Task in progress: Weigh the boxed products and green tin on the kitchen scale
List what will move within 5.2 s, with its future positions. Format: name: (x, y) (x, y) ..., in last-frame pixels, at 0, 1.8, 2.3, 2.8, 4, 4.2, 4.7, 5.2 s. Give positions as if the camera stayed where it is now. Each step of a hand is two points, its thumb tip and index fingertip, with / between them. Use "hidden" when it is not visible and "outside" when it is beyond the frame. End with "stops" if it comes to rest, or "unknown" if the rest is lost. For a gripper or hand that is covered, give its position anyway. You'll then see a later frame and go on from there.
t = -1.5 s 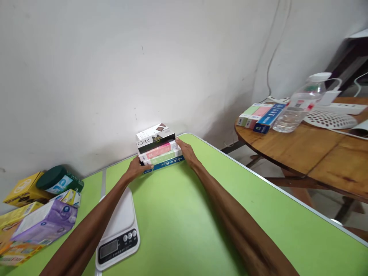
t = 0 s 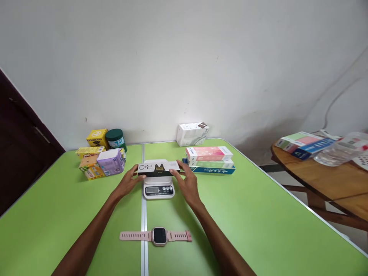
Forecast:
black and silver toothpaste box: (159, 168) (92, 183) (85, 184) stops
pink toothpaste box: (209, 153) (209, 153) (209, 153) (209, 153) (153, 169) (154, 170) (152, 171) (102, 177)
left hand: (146, 175)/(146, 168) (83, 186)/(76, 181) (76, 184)/(63, 181) (157, 169)/(147, 155) (140, 172)/(134, 166) (135, 173)/(130, 167) (137, 178)/(132, 169) (78, 187)/(73, 178)

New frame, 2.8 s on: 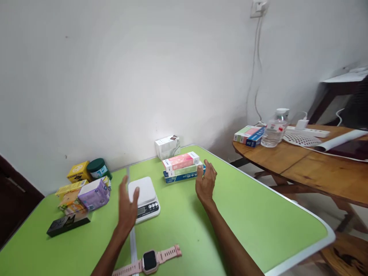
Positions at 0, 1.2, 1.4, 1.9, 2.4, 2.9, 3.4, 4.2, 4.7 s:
pink toothpaste box: (182, 161) (136, 189) (136, 190) (136, 191) (84, 212) (69, 218) (62, 222) stops
light green toothpaste box: (184, 170) (184, 170) (184, 170) (184, 170) (184, 170) (184, 170) (184, 170) (183, 164) (135, 187)
left hand: (135, 187)/(126, 177) (123, 196)/(119, 191) (119, 198)/(115, 194) (121, 203)/(117, 195) (56, 229)/(52, 221) (51, 223)/(42, 223) (82, 208)/(59, 197) (174, 169)/(163, 163) (122, 195)/(117, 188)
right hand: (200, 166)/(201, 158) (152, 191)/(153, 184) (157, 189)/(156, 185) (154, 190)/(154, 185) (94, 214)/(105, 199) (68, 222)/(73, 213) (158, 183)/(158, 175) (202, 164)/(199, 160) (152, 187)/(152, 181)

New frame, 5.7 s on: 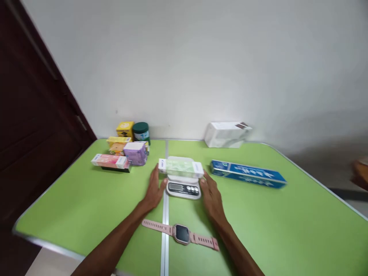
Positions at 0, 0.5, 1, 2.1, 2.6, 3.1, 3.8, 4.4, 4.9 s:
light green toothpaste box: (181, 167) (118, 162) (106, 159) stops
blue toothpaste box: (248, 174) (248, 174) (248, 174) (249, 169) (236, 158) (180, 166) (180, 167) (176, 166) (108, 152)
left hand: (164, 178)/(157, 164) (103, 167)/(96, 159) (95, 158)/(91, 155) (233, 164)/(212, 157) (215, 160)/(193, 147) (162, 166)/(153, 159) (157, 172)/(151, 164) (149, 170)/(141, 159) (85, 151)/(81, 149)
right hand: (203, 180)/(202, 171) (132, 175)/(139, 162) (111, 165)/(119, 156) (290, 179)/(286, 176) (287, 178)/(282, 167) (212, 173)/(209, 165) (221, 177)/(214, 171) (201, 177)/(201, 171) (114, 157)/(120, 149)

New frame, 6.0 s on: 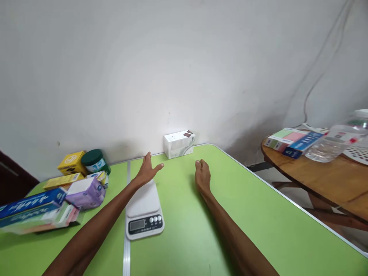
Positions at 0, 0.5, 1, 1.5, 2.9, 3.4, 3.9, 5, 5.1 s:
white box with brown squares: (179, 144) (181, 144) (197, 169) (141, 183) (143, 189) (145, 189) (117, 199) (20, 253) (20, 253)
left hand: (163, 164)/(150, 152) (178, 152)/(169, 147) (187, 179)/(177, 168) (128, 202)/(124, 185) (108, 214)/(112, 204) (121, 209)/(113, 193) (76, 239)/(78, 213) outside outside
right hand: (199, 160)/(198, 158) (198, 142)/(191, 143) (214, 173)/(209, 179) (156, 192)/(157, 188) (172, 199)/(167, 195) (161, 198)/(161, 187) (125, 216)/(135, 203) (53, 228)/(64, 208) (54, 214)/(62, 199)

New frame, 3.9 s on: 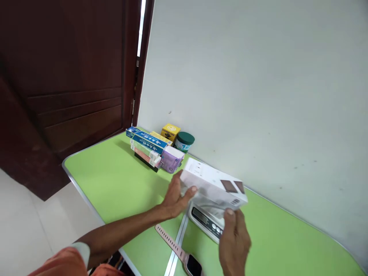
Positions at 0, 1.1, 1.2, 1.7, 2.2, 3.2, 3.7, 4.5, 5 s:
purple and white soft pack: (172, 159) (172, 159) (172, 159) (173, 156) (173, 160) (230, 194) (225, 193) (279, 197) (279, 197)
white box with brown squares: (213, 186) (135, 156) stops
left hand: (188, 186)/(179, 168) (121, 130)/(121, 130) (125, 127)/(125, 128) (164, 172)/(160, 153) (175, 170)/(165, 154) (220, 200)/(213, 180) (193, 182)/(188, 176) (289, 207)/(270, 190) (298, 209)/(269, 188)
right hand: (227, 208)/(222, 202) (165, 163)/(168, 155) (167, 155)/(170, 149) (170, 158)/(183, 151) (173, 164)/(181, 160) (236, 204)/(249, 188) (262, 228)/(247, 222) (289, 209)/(294, 201) (283, 203)/(282, 201)

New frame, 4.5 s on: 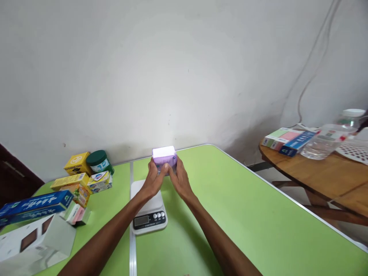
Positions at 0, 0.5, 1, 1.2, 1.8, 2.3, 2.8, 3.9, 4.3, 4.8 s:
purple and white soft pack: (164, 159) (175, 152) (174, 155) stops
blue toothpaste box: (36, 207) (36, 207) (36, 207) (36, 207) (34, 209) (83, 202) (124, 201) (139, 199) (177, 181) (173, 184)
left hand: (165, 164)/(159, 158) (180, 154)/(169, 151) (129, 196)/(124, 183) (102, 213)/(98, 203) (63, 250)/(72, 233) (74, 227)/(73, 214) (103, 202)/(100, 196) (116, 210)/(113, 196) (161, 194)/(154, 177) unknown
right hand: (167, 164)/(171, 154) (175, 156)/(178, 152) (148, 172)/(149, 168) (97, 205)/(100, 194) (52, 210)/(58, 194) (101, 202)/(108, 187) (142, 203)/(146, 189) (171, 195)/(168, 188) (205, 175)/(205, 170) unknown

